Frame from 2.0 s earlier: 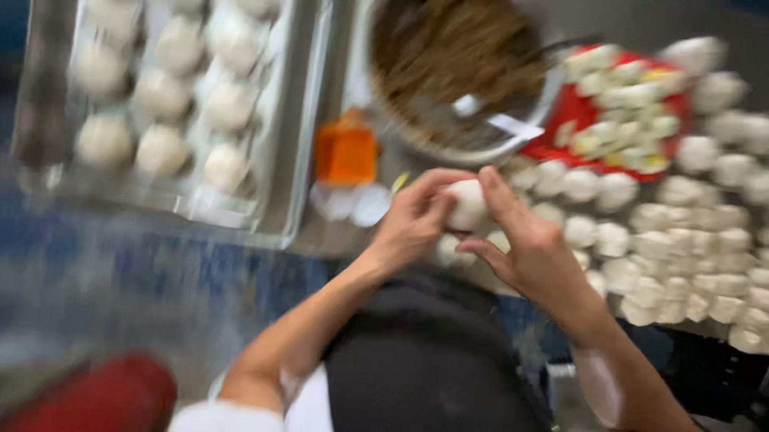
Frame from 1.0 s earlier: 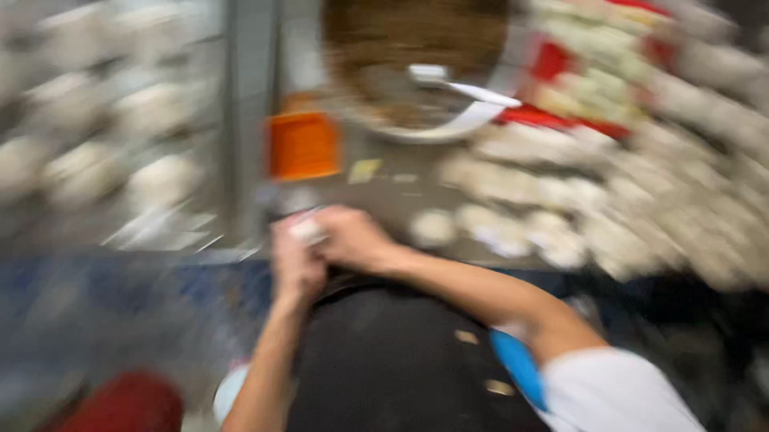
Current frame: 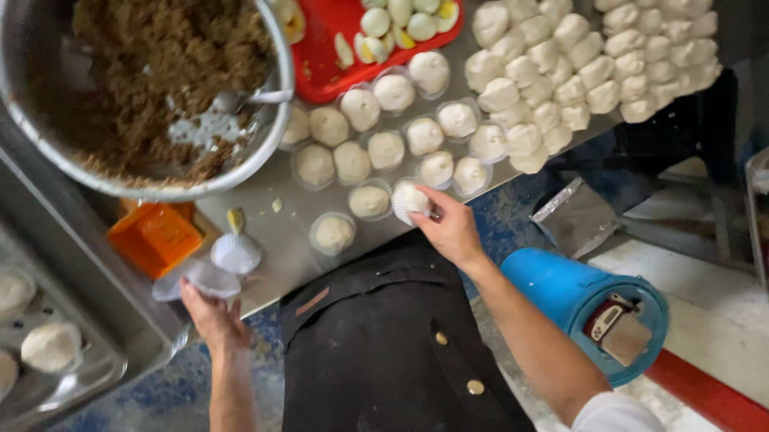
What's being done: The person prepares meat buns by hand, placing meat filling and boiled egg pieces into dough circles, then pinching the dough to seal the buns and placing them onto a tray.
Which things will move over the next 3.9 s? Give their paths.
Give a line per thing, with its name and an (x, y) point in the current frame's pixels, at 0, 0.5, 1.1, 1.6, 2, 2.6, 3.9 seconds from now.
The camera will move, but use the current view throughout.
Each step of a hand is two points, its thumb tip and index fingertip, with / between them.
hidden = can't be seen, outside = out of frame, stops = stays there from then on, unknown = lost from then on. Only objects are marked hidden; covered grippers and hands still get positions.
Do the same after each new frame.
sealed white bun: (412, 199) (473, 76) (414, 73) (439, 82) stops
white bun dough: (495, 124) (495, 124) (495, 124) (481, 93) (522, 102) (481, 244) (204, 235)
white paper liner: (405, 206) (461, 82) (453, 90) (447, 96) stops
left hand: (184, 290)/(182, 277) (171, 296)/(140, 299) (206, 319)/(170, 319) (264, 265)/(226, 253) (358, 187)/(351, 164) (319, 193)/(380, 108) (213, 229)/(222, 216)
right hand: (410, 212)/(415, 184) (457, 97)/(469, 74) (397, 93)/(403, 59) (460, 113)/(470, 93) (504, 105)/(507, 88) (428, 176)/(379, 95) (217, 23)/(198, 9)

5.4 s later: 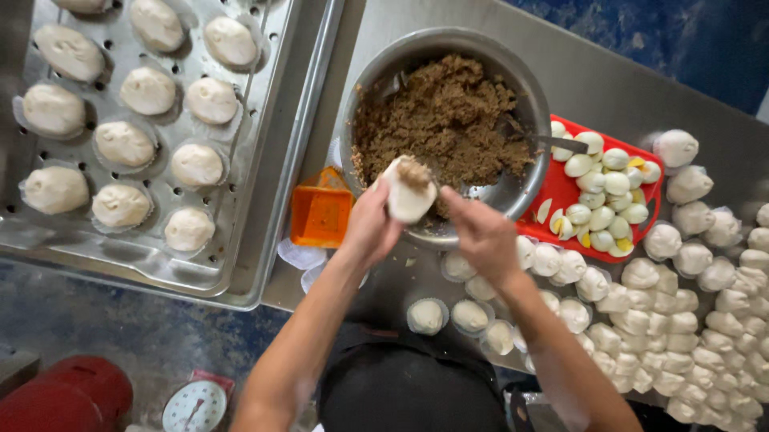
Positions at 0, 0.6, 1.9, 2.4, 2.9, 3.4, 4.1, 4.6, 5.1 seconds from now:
white bun dough: (408, 191) (398, 194) (357, 271) (407, 312) (407, 346) (358, 306) (392, 311) (409, 339) (475, 351)
metal spoon: (437, 192) (447, 194) (491, 198) stops
boiled egg wedge: (390, 242) (390, 242) (408, 275) (409, 316) (395, 333) (353, 296) (388, 301) hidden hidden
left hand: (383, 177)/(404, 167) (400, 185)/(400, 170) (342, 263)/(356, 242) (415, 324)/(411, 290) (405, 361)/(411, 314) (358, 318)/(366, 278) (388, 321)/(403, 281) (420, 336)/(432, 315) (463, 355)/(495, 313)
right hand: (451, 211)/(443, 192) (465, 233)/(461, 209) (405, 277)/(409, 264) (436, 353)/(427, 343) (482, 331)/(481, 319) (425, 262)/(430, 255) (418, 328)/(432, 322) (429, 346)/(438, 334) (480, 374)/(486, 351)

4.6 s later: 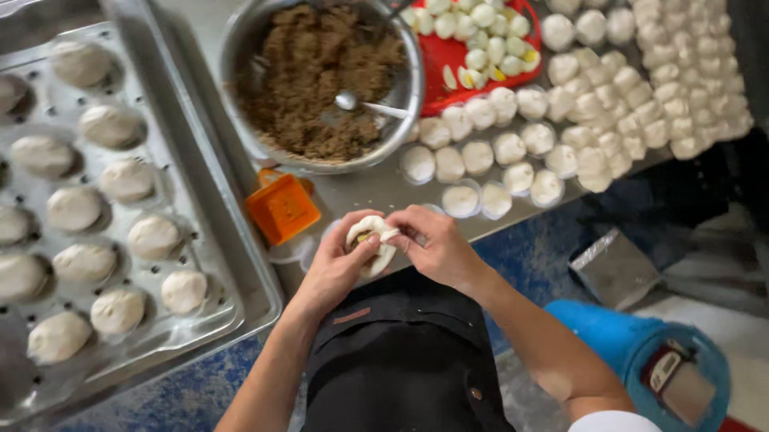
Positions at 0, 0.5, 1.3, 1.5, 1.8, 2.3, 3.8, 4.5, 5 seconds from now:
white bun dough: (371, 244) (449, 219) (524, 183) (522, 183) (554, 189) (570, 200) (366, 222) (503, 202) (511, 183)
white paper liner: (335, 233) (335, 233) (335, 233) (335, 233) (335, 233) (335, 233) (360, 222) (496, 210) (505, 194)
left hand: (377, 236)/(382, 216) (434, 234)/(433, 182) (487, 179)/(484, 159) (492, 169)/(470, 140) (531, 196)/(513, 143) (553, 197)/(536, 173) (344, 254)/(350, 249) (433, 224)/(430, 220) (476, 219)/(474, 200)
right hand: (391, 239)/(388, 223) (453, 237)/(443, 215) (509, 191)/(513, 176) (502, 201)/(504, 185) (525, 191)/(516, 178) (553, 200)/(557, 184) (377, 236)/(360, 223) (496, 211)/(502, 195) (494, 198)/(505, 177)

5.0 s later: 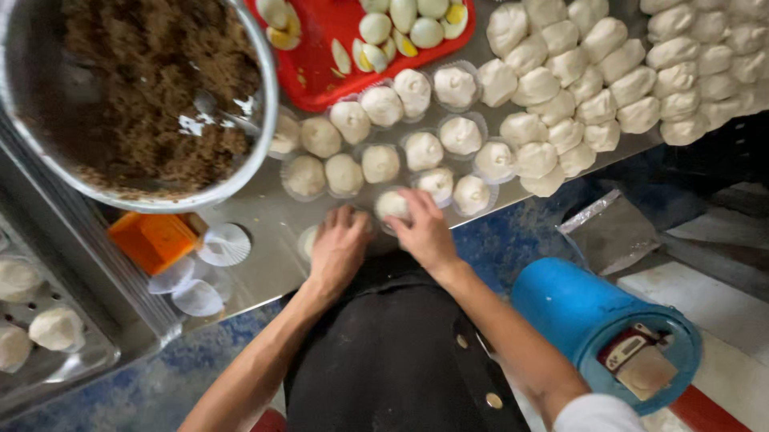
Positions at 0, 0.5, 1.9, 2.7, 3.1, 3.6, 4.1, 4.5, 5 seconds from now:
white bun dough: hidden hidden (578, 243) (263, 293) (234, 333) (249, 285) (218, 248) (217, 245) (137, 223)
metal spoon: (228, 115) (228, 115) (228, 115) (228, 115) (228, 115) (243, 130) (239, 193) (233, 191) (236, 161)
left hand: (372, 239)/(367, 218) (400, 154)/(389, 139) (537, 145)/(541, 148) (116, 276)/(217, 133) (244, 359)/(261, 328) (237, 289)/(252, 271) (210, 252)/(221, 237) (198, 248)/(211, 229) (108, 228)/(123, 205)
right hand: (387, 217)/(398, 190) (381, 199)/(388, 165) (618, 262)/(609, 234) (234, 261)/(253, 136) (246, 337)/(247, 317) (260, 128)/(274, 123) (268, 192)/(268, 188) (270, 184)/(268, 184) (272, 169)/(266, 157)

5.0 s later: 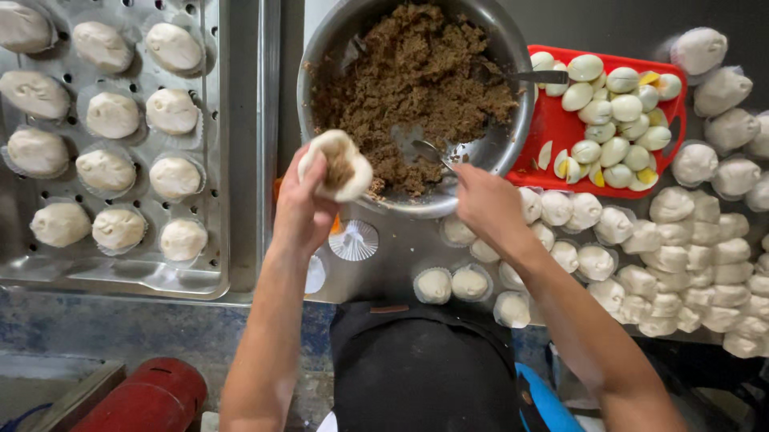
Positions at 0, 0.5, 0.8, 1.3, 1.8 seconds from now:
white bun dough: (335, 166) (368, 203) (361, 143) (309, 186) (330, 192)
metal spoon: (440, 160) (432, 159) (423, 173) (465, 135) (403, 129)
left hand: (316, 159)/(324, 140) (363, 202)/(364, 180) (347, 136)/(358, 120) (277, 179)/(299, 160) (312, 184)/(322, 168)
right hand: (461, 181)/(454, 166) (468, 173)/(454, 167) (462, 206)/(455, 186) (492, 164)/(493, 159) (427, 145)/(426, 138)

